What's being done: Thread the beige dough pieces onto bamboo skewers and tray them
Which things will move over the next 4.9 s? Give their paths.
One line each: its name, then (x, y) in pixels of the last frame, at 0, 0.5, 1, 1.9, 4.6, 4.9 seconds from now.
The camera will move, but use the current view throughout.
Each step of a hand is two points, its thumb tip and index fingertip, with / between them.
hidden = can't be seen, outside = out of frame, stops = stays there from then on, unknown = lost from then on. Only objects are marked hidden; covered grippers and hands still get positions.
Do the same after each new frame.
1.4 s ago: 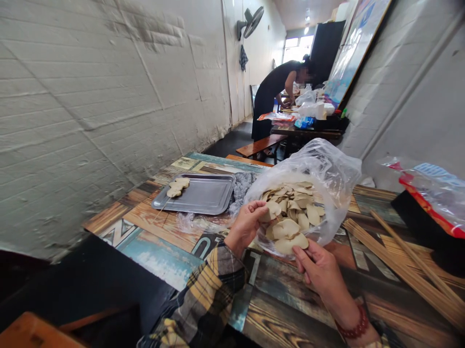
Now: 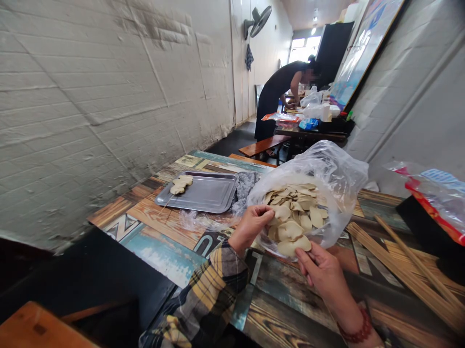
bamboo skewer with dough slices: (292, 240) (292, 239) (292, 239) (287, 231) (290, 229) (293, 230)
left hand: (277, 213)/(278, 220) (275, 213)/(278, 217) (276, 214)/(275, 224) (281, 214)/(279, 213) (292, 226)/(292, 219) (298, 229)/(295, 222)
right hand: (295, 249)/(297, 260) (296, 248)/(294, 256) (294, 247)/(295, 258) (294, 246)/(290, 251) (294, 245)/(292, 254) (302, 239)/(298, 232)

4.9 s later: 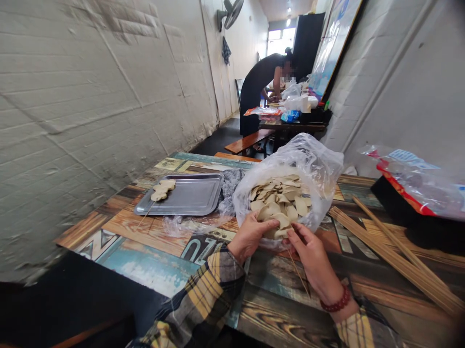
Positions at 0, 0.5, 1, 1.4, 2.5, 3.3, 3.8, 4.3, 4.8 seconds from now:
bamboo skewer with dough slices: (278, 223) (276, 221) (273, 219) (272, 218) (275, 221) (301, 204) (301, 204) (296, 206) (274, 226)
beige dough slice: (268, 213) (269, 211) (264, 207) (264, 204) (269, 207) (295, 189) (295, 191) (287, 193) (261, 212)
beige dough slice: hidden hidden hidden hidden hidden (260, 206) (258, 203) (258, 204) (252, 198)
left hand: (281, 222)/(280, 215) (282, 221)/(278, 217) (267, 208)/(268, 210) (260, 203)/(262, 199) (263, 206)/(265, 205) (266, 223)/(264, 222) (262, 203)/(258, 202) (259, 205)/(257, 205) (253, 202)/(250, 193)
right hand: (287, 231)/(284, 224) (285, 236)/(282, 233) (286, 233)/(279, 235) (282, 237)/(276, 239) (284, 237)/(281, 244) (309, 222)/(304, 227) (309, 222)/(304, 227) (305, 226)/(298, 228) (286, 241)/(281, 248)

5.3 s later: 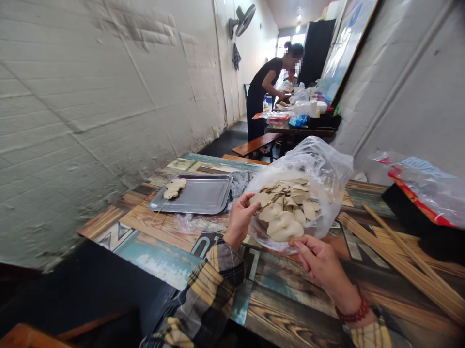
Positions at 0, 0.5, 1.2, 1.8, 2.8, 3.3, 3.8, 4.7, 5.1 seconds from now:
left hand: (262, 203)/(258, 196) (257, 200)/(252, 194) (256, 200)/(252, 193) (257, 202)/(256, 198) (262, 205)/(261, 200) (263, 205)/(262, 202) (261, 204)/(259, 200) (257, 203)/(254, 202) (256, 203)/(252, 203)

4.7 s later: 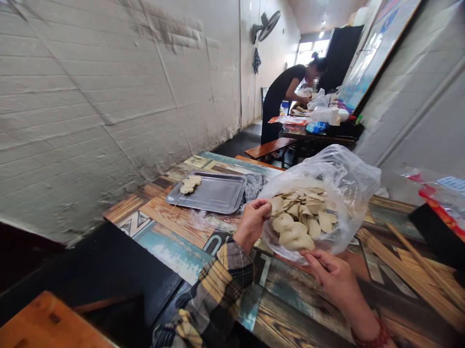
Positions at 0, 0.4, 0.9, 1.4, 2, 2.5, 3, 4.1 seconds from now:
left hand: (274, 207)/(270, 206) (273, 207)/(268, 206) (274, 208)/(270, 207) (276, 209)/(272, 207) (276, 210)/(273, 209) (278, 211)/(275, 211) (277, 204)/(278, 205) (276, 201)/(281, 204)

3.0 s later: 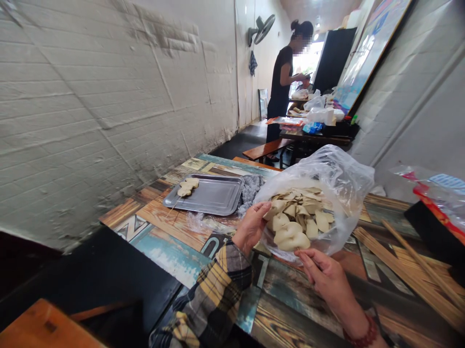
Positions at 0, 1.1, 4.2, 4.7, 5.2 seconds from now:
bamboo skewer with dough slices: (289, 235) (289, 234) (195, 186) stops
left hand: (273, 205)/(274, 206) (271, 202)/(277, 205) (214, 252)/(215, 255) (244, 249)/(243, 239) unknown
right hand: (300, 255)/(294, 256) (299, 254)/(293, 257) (174, 254)/(174, 257) unknown

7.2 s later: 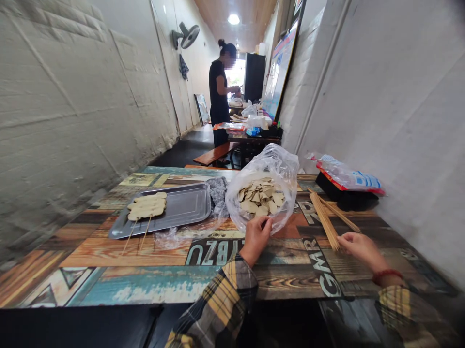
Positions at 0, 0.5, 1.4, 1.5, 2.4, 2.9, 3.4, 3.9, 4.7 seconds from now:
bare bamboo skewer: (333, 232) (317, 252) (293, 242) (291, 240) (290, 240) (280, 234) (276, 235) stops
beige dough slice: hidden hidden hidden hidden (267, 207) (255, 204) stops
left hand: (271, 220)/(274, 227) (268, 218)/(271, 224) (247, 221)/(245, 227) (246, 219)/(244, 226) (263, 211)/(263, 212) (256, 205)/(253, 203) (255, 206)/(251, 201) (257, 206)/(252, 202) (256, 209)/(258, 208)
right hand: (337, 238)/(340, 247) (312, 269)/(303, 268) (278, 197)/(272, 202) (274, 203)/(268, 208) (275, 203)/(269, 207) (266, 215)/(258, 215) (263, 219)/(255, 217) (262, 220)/(255, 217) (262, 220)/(256, 222)

